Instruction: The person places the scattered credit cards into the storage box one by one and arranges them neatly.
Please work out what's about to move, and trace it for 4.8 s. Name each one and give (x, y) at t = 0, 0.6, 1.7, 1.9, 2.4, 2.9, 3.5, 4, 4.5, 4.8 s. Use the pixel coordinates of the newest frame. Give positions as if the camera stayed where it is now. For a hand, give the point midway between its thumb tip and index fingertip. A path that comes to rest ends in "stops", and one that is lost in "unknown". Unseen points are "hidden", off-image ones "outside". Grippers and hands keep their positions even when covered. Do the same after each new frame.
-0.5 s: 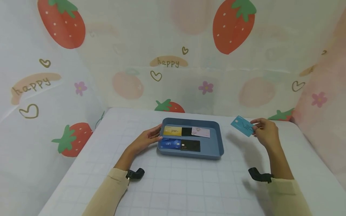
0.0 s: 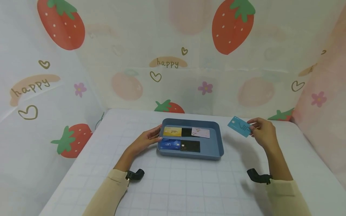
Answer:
teal VIP card: (240, 127) (235, 127) (227, 129) (225, 131) (219, 134) (214, 137) (208, 141) (203, 144) (201, 145) (200, 146)
right hand: (242, 123) (238, 122) (230, 124) (228, 126) (222, 128) (216, 130) (209, 134) (204, 136) (201, 137) (201, 137)

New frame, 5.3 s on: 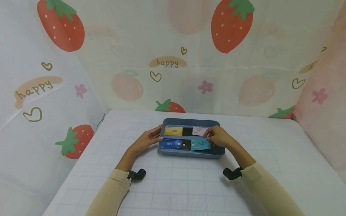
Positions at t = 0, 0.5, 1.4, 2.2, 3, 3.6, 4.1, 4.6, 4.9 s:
right hand: (202, 136) (202, 136) (201, 137) (202, 138) (199, 140) (192, 143) stops

